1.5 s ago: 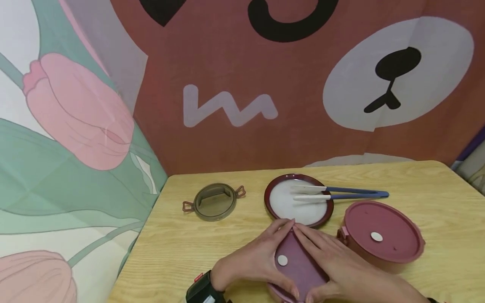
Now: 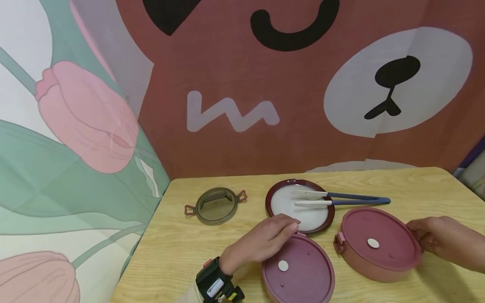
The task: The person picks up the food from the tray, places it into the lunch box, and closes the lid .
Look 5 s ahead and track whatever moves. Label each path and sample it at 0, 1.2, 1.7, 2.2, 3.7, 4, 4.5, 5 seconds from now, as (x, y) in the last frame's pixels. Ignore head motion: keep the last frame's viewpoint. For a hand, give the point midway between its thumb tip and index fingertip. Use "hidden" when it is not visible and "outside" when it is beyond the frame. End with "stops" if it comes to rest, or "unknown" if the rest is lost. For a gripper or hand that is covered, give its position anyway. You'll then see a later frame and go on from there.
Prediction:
pink lunch box tier with side tabs: (378, 243) (363, 245) (363, 251) (363, 250) (364, 234) (358, 230) (328, 246) (310, 254)
left hand: (301, 226) (324, 234) (325, 242) (324, 241) (329, 230) (320, 225) (288, 242) (274, 261)
right hand: (411, 239) (397, 245) (396, 243) (396, 244) (399, 228) (391, 227) (360, 240) (340, 244)

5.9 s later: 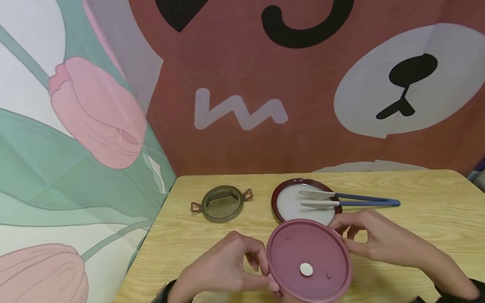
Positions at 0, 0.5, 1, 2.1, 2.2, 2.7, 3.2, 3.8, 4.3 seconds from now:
pink lunch box tier with side tabs: (309, 263) (310, 260) (310, 259) (308, 252) stops
left hand: (271, 282) (272, 261) (290, 268) (273, 257) (270, 256) (272, 249) (266, 258) (271, 258) (271, 259)
right hand: (333, 244) (337, 256) (326, 258) unknown

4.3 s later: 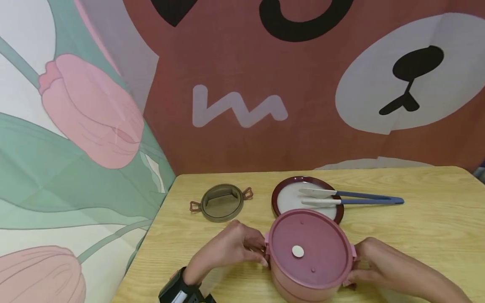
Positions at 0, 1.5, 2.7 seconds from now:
smoky transparent lid with pink latches: (222, 203) (224, 203) (238, 202)
left hand: (270, 261) (224, 198) (237, 191)
right hand: (346, 281) (337, 246) (339, 228)

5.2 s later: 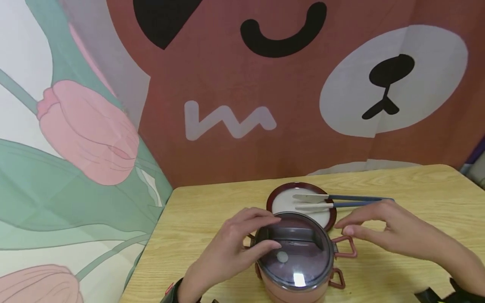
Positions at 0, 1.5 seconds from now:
left hand: (282, 234) (258, 252)
right hand: (344, 230) (332, 259)

